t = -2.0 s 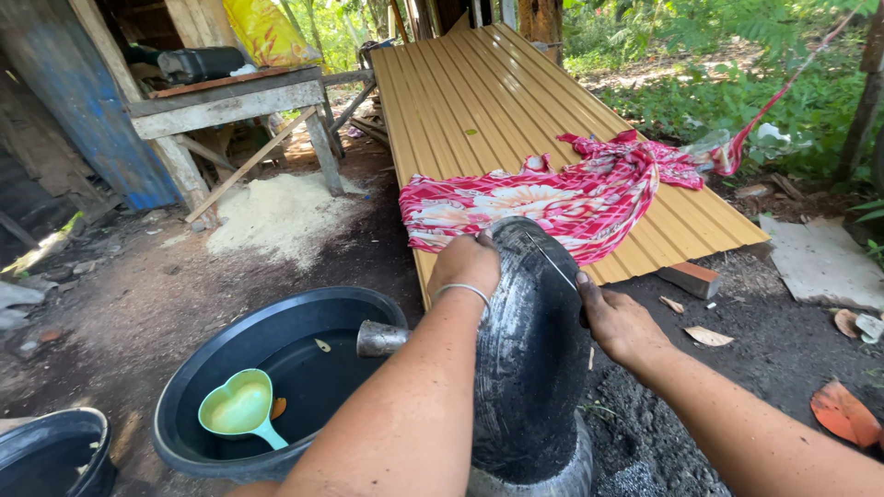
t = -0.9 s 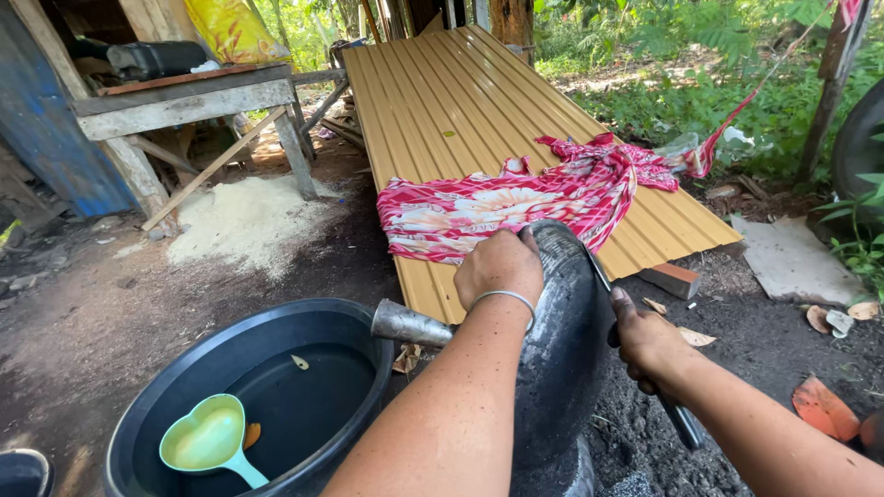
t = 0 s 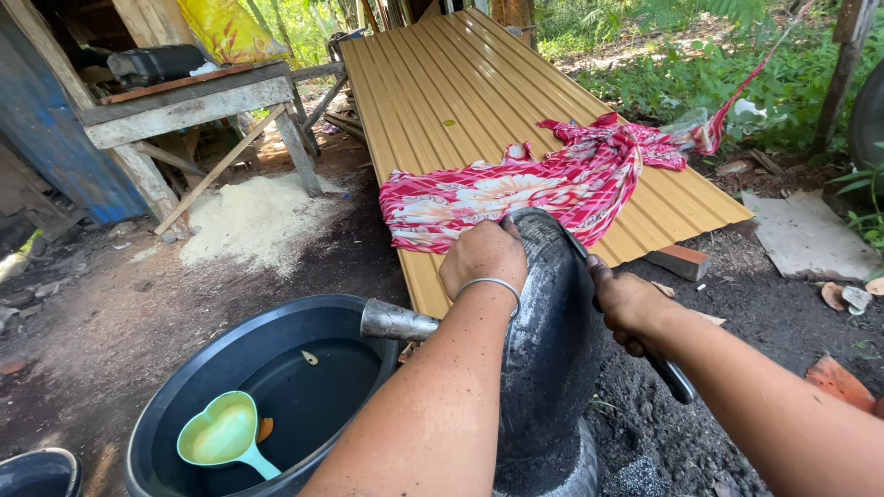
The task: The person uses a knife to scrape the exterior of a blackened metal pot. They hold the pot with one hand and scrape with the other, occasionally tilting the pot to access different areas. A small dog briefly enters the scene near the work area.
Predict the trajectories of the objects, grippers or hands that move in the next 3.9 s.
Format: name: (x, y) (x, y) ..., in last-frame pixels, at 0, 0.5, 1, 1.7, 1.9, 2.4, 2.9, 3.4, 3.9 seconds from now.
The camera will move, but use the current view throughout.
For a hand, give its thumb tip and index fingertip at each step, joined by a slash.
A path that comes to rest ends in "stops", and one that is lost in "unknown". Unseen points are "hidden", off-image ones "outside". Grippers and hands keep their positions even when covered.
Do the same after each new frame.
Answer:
blackened metal pot with handle: (550, 338) (546, 344) (555, 345) (544, 354) (546, 347) (542, 350) (554, 348) (562, 349) (569, 352)
black-handled knife: (617, 304) (618, 306) (625, 302) (565, 276) (617, 303) (575, 267) (630, 297) (664, 319) (600, 277)
left hand: (507, 217)/(496, 245) (499, 222)/(487, 249) (517, 224)/(503, 252) (516, 224)/(502, 250) (511, 225)/(498, 252) (513, 227)/(497, 257) (527, 232)/(508, 260) (528, 240)/(505, 264) (553, 221)/(530, 248)
right hand: (591, 255)/(599, 311) (586, 262)/(603, 310) (594, 250)/(611, 312) (568, 265)/(596, 303) (598, 262)/(612, 318) (591, 253)/(615, 294) (611, 254)/(631, 315) (631, 257)/(646, 318) (602, 260)/(619, 310)

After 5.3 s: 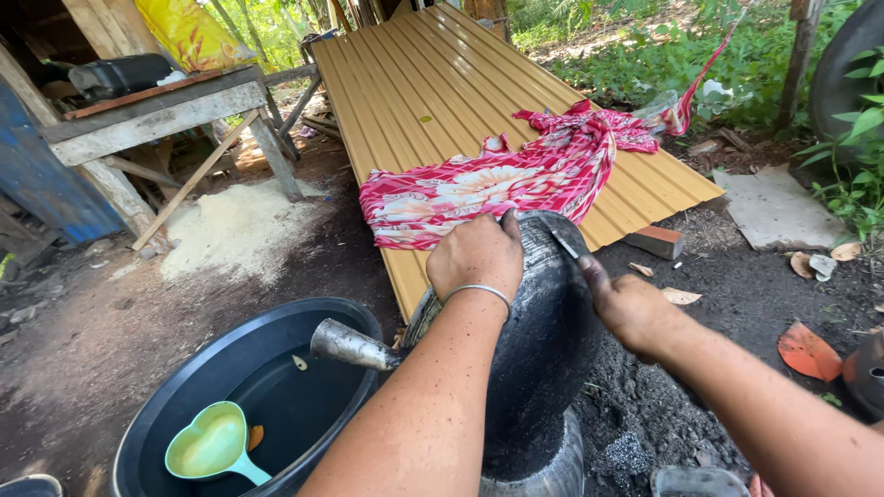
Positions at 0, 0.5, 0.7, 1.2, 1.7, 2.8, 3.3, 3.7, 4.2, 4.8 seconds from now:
black-handled knife: (587, 269) (615, 308) (639, 307) (610, 294) (633, 314) (615, 283) (580, 282) (606, 275) (581, 282) (582, 284)
left hand: (512, 215)/(492, 247) (510, 213)/(488, 244) (518, 213)/(497, 242) (514, 216)/(492, 247) (504, 218)/(481, 247) (500, 220)/(482, 256) (509, 227)/(481, 255) (528, 232)/(488, 253) stops
right hand: (592, 258)/(613, 321) (592, 254)/(613, 319) (601, 254)/(623, 320) (606, 271)/(632, 341) (618, 268)/(605, 295) (613, 283)/(630, 311) (591, 278)/(604, 288) stops

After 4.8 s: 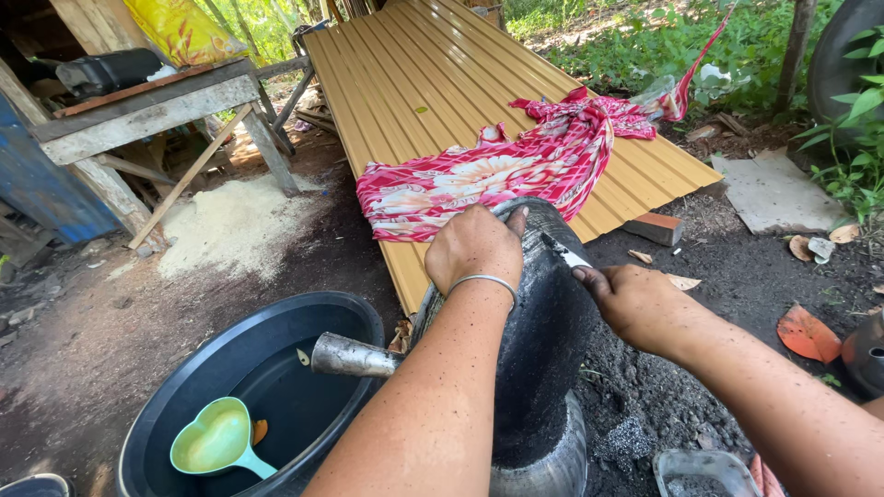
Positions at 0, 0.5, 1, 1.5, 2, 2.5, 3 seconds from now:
black-handled knife: (583, 268) (602, 249) (581, 251) (576, 241) (611, 254) (569, 251) (598, 241)
left hand: (528, 215)/(492, 240) (527, 203)/(500, 231) (524, 202)/(501, 232) (519, 201)/(497, 232) stops
right hand: (593, 267)/(608, 276) (596, 251)/(615, 284) (575, 251)/(591, 260) (568, 247)/(593, 266) (599, 245)/(617, 272) (580, 246)/(600, 258) (590, 240)/(610, 264)

